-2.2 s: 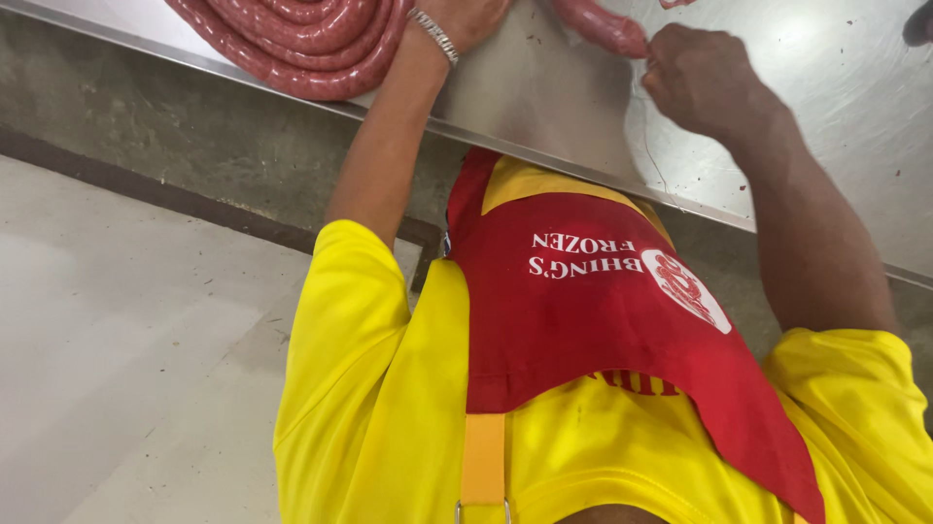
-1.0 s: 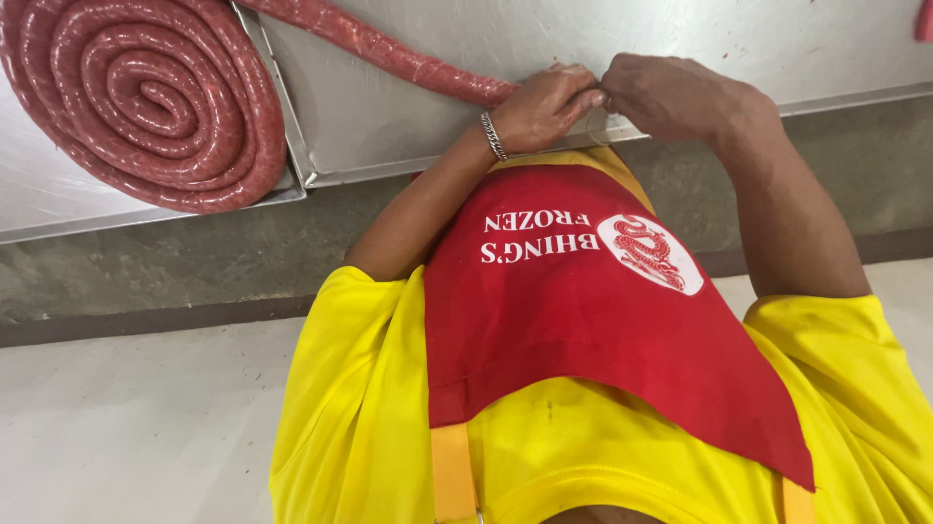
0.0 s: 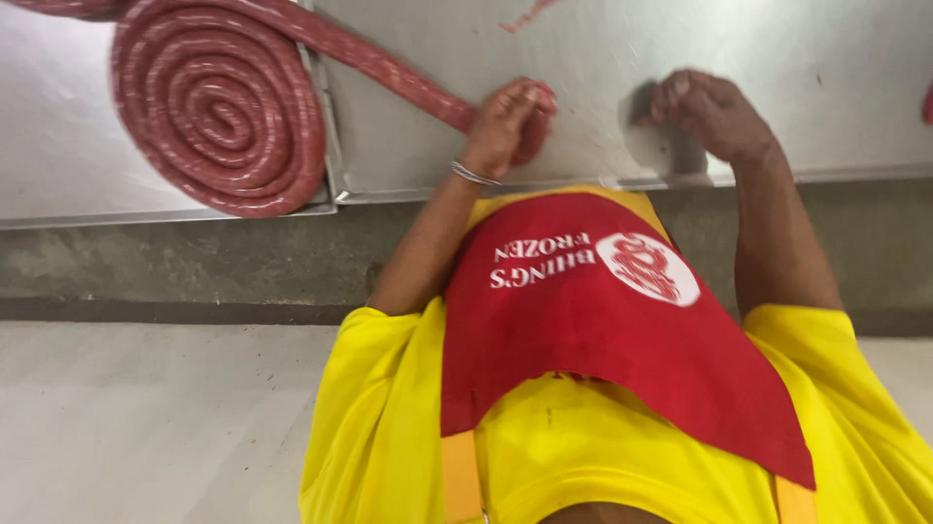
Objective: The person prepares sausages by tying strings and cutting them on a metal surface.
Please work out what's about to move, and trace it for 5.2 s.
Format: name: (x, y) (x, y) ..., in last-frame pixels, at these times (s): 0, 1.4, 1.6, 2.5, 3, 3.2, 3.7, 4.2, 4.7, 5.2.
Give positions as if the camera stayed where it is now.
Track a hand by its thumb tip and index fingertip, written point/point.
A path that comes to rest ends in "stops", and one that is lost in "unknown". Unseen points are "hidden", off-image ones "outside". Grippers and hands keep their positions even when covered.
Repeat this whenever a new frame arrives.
long coiled sausage: (224, 116) (259, 120) (263, 124) (253, 128) (250, 126) (246, 122) (247, 113) (218, 113) (197, 99) (229, 135)
thin white string: (616, 170) (616, 170) (616, 170) (616, 170) (616, 170) (616, 170) (646, 178) (674, 186) (700, 193) (649, 156)
left hand: (542, 93)/(551, 107) (559, 135)/(554, 153) (569, 141)/(562, 155) (634, 114)/(625, 128) (602, 118)/(598, 126) (588, 114)/(586, 125) (541, 76)/(551, 84) (553, 84)/(561, 92) (522, 43)/(527, 52) (580, 117)/(579, 88)
right hand: (678, 88)/(669, 109) (587, 133)/(577, 104) (596, 135)/(588, 124) (647, 118)/(651, 114) (672, 88)/(670, 82) unknown

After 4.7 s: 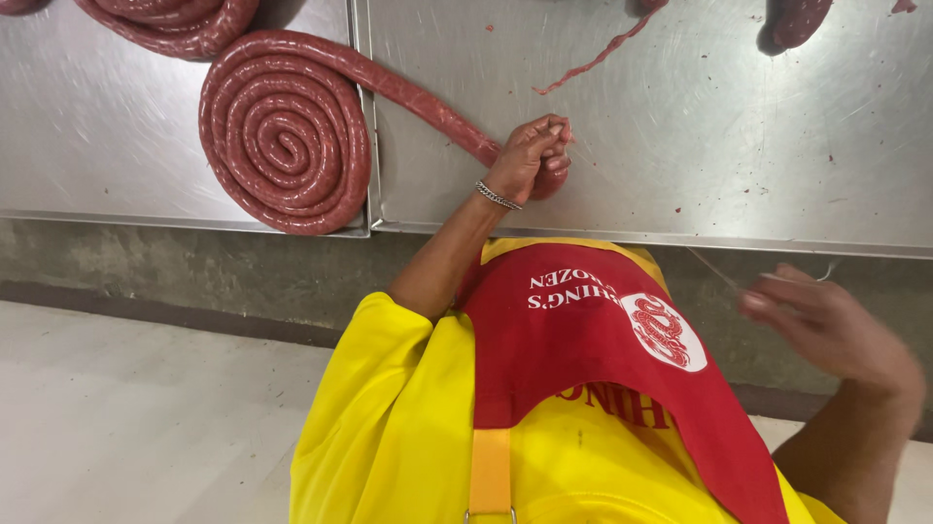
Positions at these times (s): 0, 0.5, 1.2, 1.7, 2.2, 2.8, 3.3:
long coiled sausage: (286, 146) (325, 175) (334, 157) (319, 167) (314, 162) (323, 171) (313, 152)
thin white string: (717, 272) (669, 231) (606, 180) (646, 235) (682, 208) (637, 192) (602, 180)
left hand: (559, 127)/(563, 135) (606, 192)/(607, 168) (585, 187)/(592, 160) (547, 160)/(556, 166) (538, 154)/(544, 155) (595, 194)/(584, 160) (575, 179)/(581, 169)
right hand: (780, 299)/(767, 302) (623, 165)/(618, 162) (610, 183)/(614, 196) (700, 233)/(708, 233) (753, 228)/(771, 234) (587, 194)/(585, 178) (618, 188)/(632, 187)

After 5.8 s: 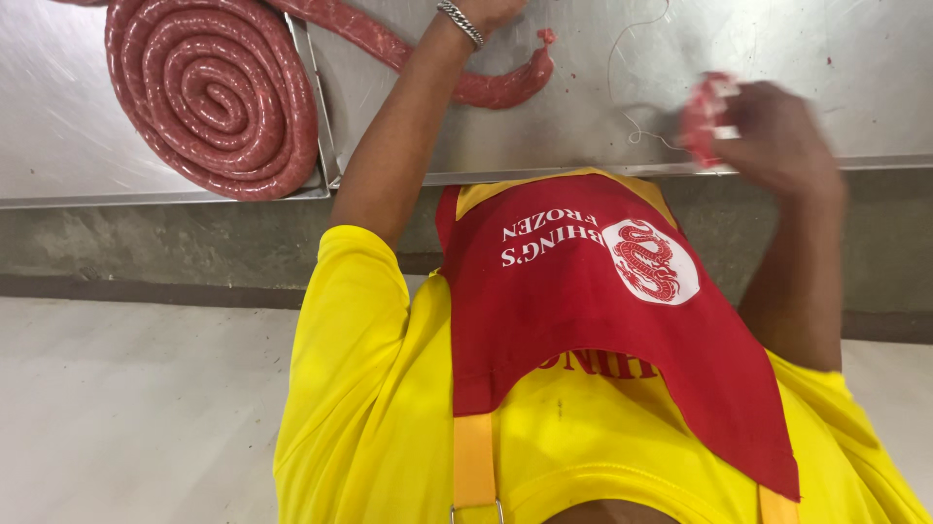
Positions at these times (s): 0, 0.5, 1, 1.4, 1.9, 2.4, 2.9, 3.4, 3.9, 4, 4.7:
long coiled sausage: (219, 99) (219, 99) (219, 99) (219, 99) (199, 97) (180, 95) (213, 62) (285, 101) (302, 65) (303, 65) (241, 94)
red-handled scissors: (709, 114) (599, 56) (925, 95) outside stops
right hand: (689, 140)/(720, 127) (601, 89)/(650, 95) (876, 152)/(906, 149) (538, 84)/(526, 33) (491, 98)/(465, 29) (580, 99)/(557, 81) (790, 218)/(765, 195) (795, 94)/(791, 91) (593, 129)/(590, 99) (587, 111)/(595, 98) (766, 21)/(775, 24)

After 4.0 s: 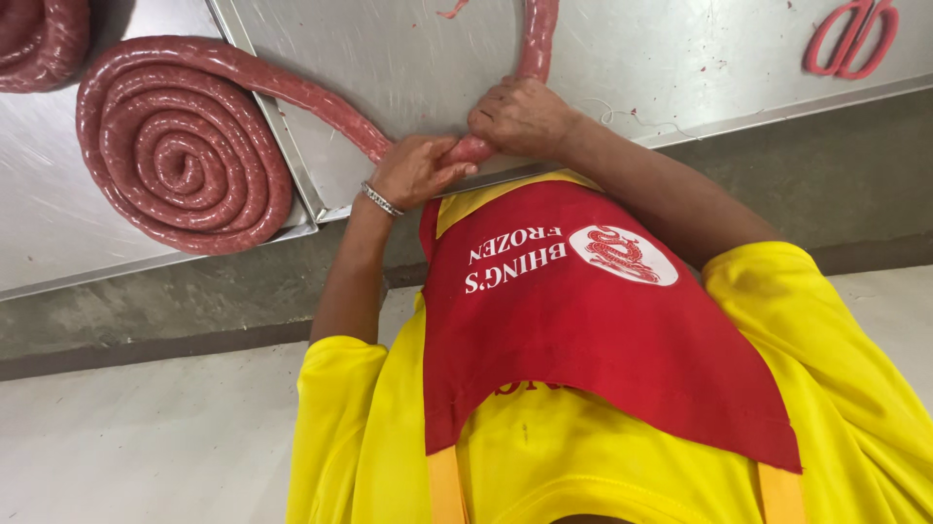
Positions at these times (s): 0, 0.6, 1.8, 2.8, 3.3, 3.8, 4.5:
long coiled sausage: (178, 160) (119, 199) (138, 160) (129, 149) (129, 168) (108, 167) (62, 195)
thin white string: (606, 129) (606, 129) (606, 129) (606, 129) (604, 133) (691, 147) (541, 180)
left hand: (476, 175)/(447, 160) (450, 144)/(410, 114) (160, 180)/(123, 205) (475, 173)/(460, 127) (509, 182)/(471, 163) (504, 148)/(471, 77) (522, 108)/(531, 115)
right hand: (484, 135)/(487, 121) (615, 24)/(624, 25) (161, 94)/(191, 93) (733, 78)/(753, 67) (683, 70)/(680, 76) (708, 126)/(706, 122) (541, 233)/(526, 225)

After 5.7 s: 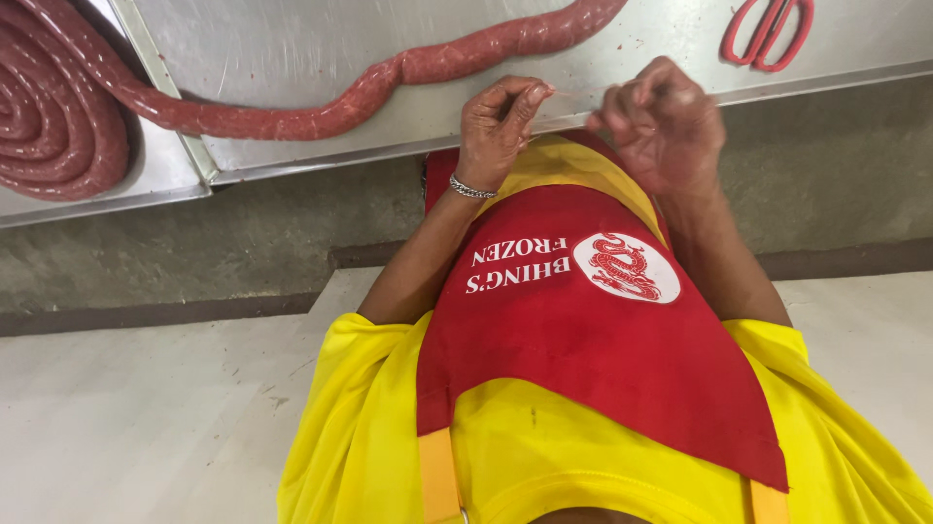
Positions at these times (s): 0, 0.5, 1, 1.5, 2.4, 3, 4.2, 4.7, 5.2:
long coiled sausage: (17, 109) (17, 109) (37, 123) (34, 134) (19, 109) (0, 85) (22, 90) (43, 103) (95, 118)
thin white string: (576, 105) (638, 97) (716, 94) (726, 79) (717, 71) (723, 86) hidden hidden hidden
left hand: (537, 94)/(545, 96) (539, 107)/(532, 83) (513, 125)/(480, 84) (501, 60)/(476, 59) (413, 141)/(381, 106) (400, 132)/(387, 134) (379, 80)/(390, 35) (433, 38)/(470, 59) (491, 36)/(512, 67)
right hand: (631, 103)/(640, 99) (776, 83)/outside (748, 62)/(838, 4) (761, 48)/outside (735, 68)/(828, 3) (744, 59)/(838, 5) (677, 67)/(728, 4) unknown

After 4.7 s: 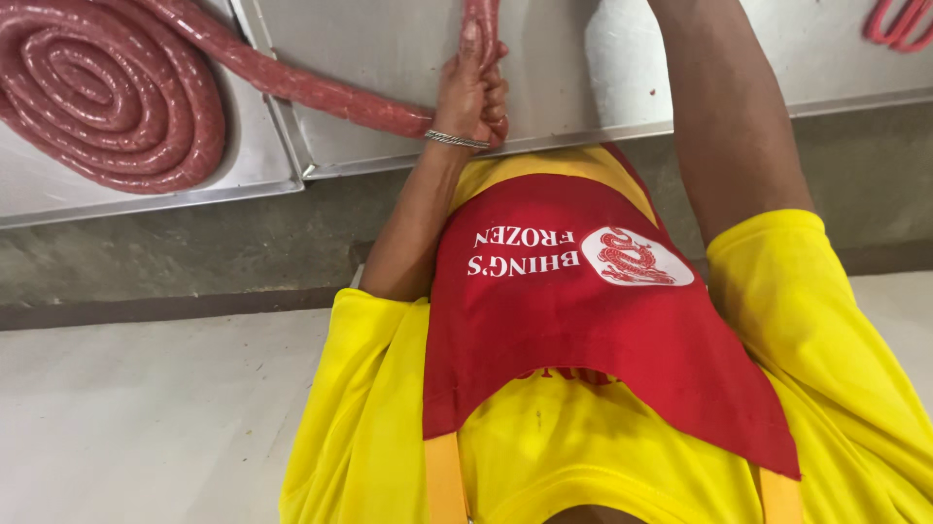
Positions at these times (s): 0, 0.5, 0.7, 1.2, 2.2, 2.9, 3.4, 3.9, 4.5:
long coiled sausage: (80, 80) (131, 97) (125, 92) (121, 96) (133, 84) (142, 91) (131, 100) stops
thin white string: hidden hidden (718, 85) (635, 66) (666, 107) (641, 87) (587, 82) (636, 91) (693, 130)
left hand: (468, 30)/(502, 53) (526, 31)/(542, 63) (536, 44)/(547, 62) (512, 36)/(529, 69) (507, 27)/(526, 69) (526, 44)/(539, 72) (511, 44)/(522, 70) (500, 31)/(512, 65) (500, 35)/(515, 60)

